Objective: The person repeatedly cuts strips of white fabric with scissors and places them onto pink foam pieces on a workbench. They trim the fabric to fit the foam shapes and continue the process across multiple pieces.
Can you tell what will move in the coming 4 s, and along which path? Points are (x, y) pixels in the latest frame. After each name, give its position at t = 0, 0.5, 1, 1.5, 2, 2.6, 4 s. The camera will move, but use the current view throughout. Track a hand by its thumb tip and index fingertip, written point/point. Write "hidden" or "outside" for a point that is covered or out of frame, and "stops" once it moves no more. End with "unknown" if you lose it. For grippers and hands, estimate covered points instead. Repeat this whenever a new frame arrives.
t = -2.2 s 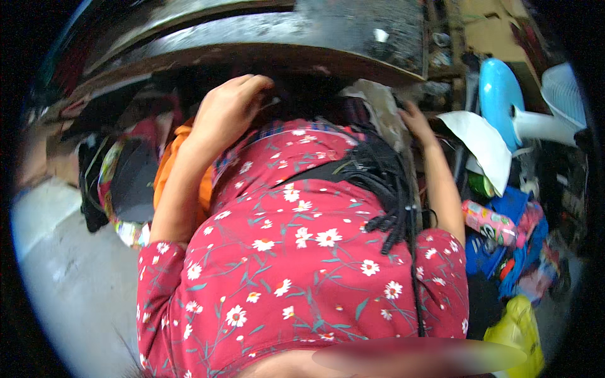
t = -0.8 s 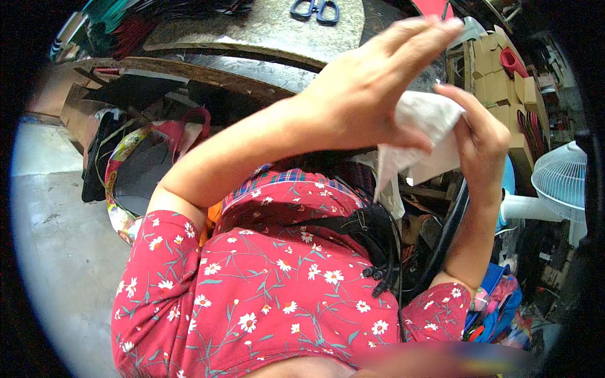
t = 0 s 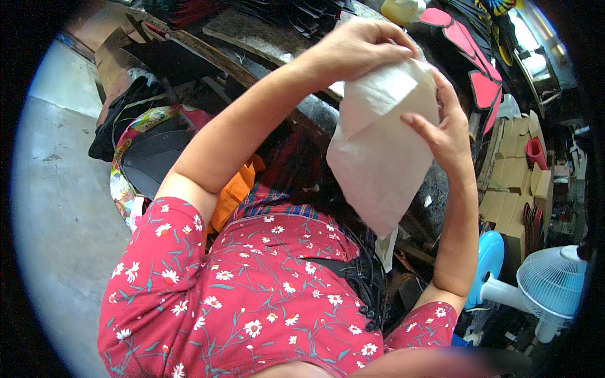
left hand: (405, 51)/(409, 52) (384, 102)/(411, 63) (383, 86)/(401, 60) (375, 93)/(388, 92) (369, 96)/(377, 97) (392, 116)/(403, 89) (390, 101)/(391, 87)
right hand: (416, 103)/(422, 83) (440, 96)/(441, 88) (453, 98)/(449, 102) (453, 106)/(451, 101) (447, 98)/(452, 86) (431, 74)/(436, 56) (392, 5)/outside

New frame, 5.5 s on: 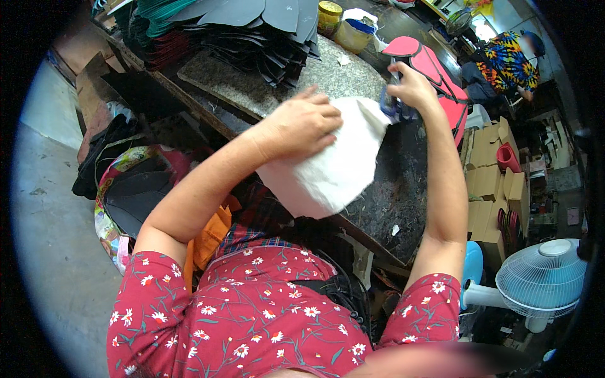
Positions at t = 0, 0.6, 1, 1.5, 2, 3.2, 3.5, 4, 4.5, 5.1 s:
white fabric piece: (329, 161) (317, 152) stops
blue-handled scissors: (395, 99) (409, 130) stops
jar of yellow glue: (354, 36) (362, 38) (362, 44) (360, 58) (366, 64) (373, 84) (367, 102) (367, 102) (358, 79) (373, 37)
blue jar lid with white cloth: (360, 21) (364, 24) (366, 30) (365, 40) (371, 44) (386, 47) (399, 71) (362, 25) (373, 48) (379, 21)
left hand: (332, 139)/(339, 121) (374, 43)/(346, 5) (369, 43)/(351, 21) (372, 52)/(350, 26) (377, 44)/(347, 27) (386, 53)/(373, 32) (403, 88)/(389, 48) (360, 25)/(349, 17) (378, 66)/(356, 19) (378, 43)/(363, 7)
right hand: (389, 92)/(391, 72) (387, 119)/(390, 94) (389, 115)/(401, 92) (382, 94)/(403, 72) (355, 73)/(389, 58) (367, 114)/(376, 82) (353, 121)/(369, 115) (407, 46)/(394, 53) (506, 101)/(471, 85) (345, 142)/(374, 103)

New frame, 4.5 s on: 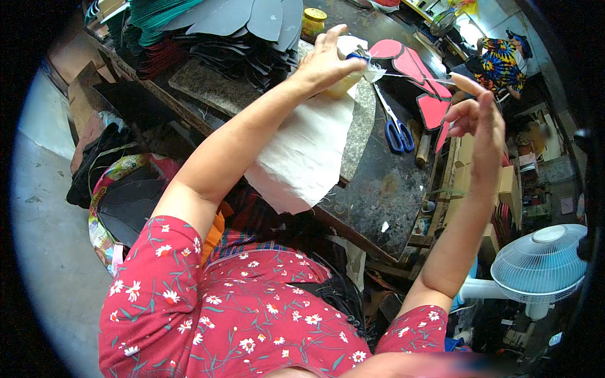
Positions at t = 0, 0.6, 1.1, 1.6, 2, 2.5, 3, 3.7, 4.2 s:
white fabric piece: (302, 151) (302, 151) (302, 151) (305, 160) (304, 162) (306, 158) (302, 160) stops
jar of yellow glue: (342, 83) (356, 42) (352, 41) (345, 50) stops
blue jar lid with white cloth: (356, 53) (361, 27) (358, 31) (358, 32) (358, 33) (358, 33) (358, 33) hidden hidden
left hand: (361, 69)/(340, 26) (361, 48)/(346, 14) (352, 37)/(352, 19) (326, 112)/(330, 102) (322, 124)/(327, 109) (322, 130)/(326, 109) (321, 130)/(324, 109) (316, 108)/(319, 100) (317, 108)/(318, 100)
right hand: (485, 91)/(451, 80) (332, 144)/(359, 104) (327, 145)/(361, 97) (350, 134)/(381, 97) (423, 104)/(385, 98) (346, 119)/(372, 99) (355, 116)/(362, 90) unknown

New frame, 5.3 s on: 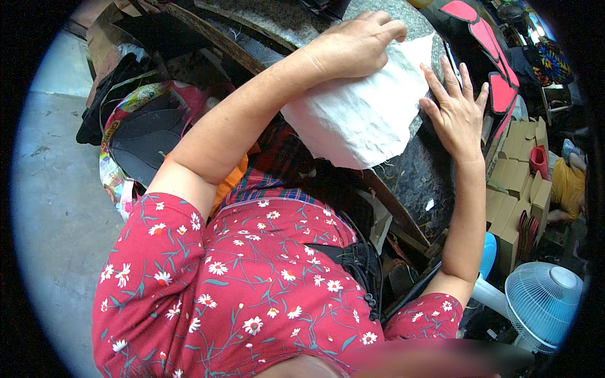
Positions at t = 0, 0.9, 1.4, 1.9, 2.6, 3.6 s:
left hand: (384, 48)/(396, 38) (385, 47)/(392, 45) (400, 35)/(404, 24) (400, 33)/(407, 23) (399, 36)/(398, 27) (398, 38)/(400, 27)
right hand: (419, 98)/(426, 68) (404, 137)/(403, 97) (415, 107)/(416, 77) (444, 157)/(403, 125) (418, 159)/(427, 129) (415, 152)/(414, 113)

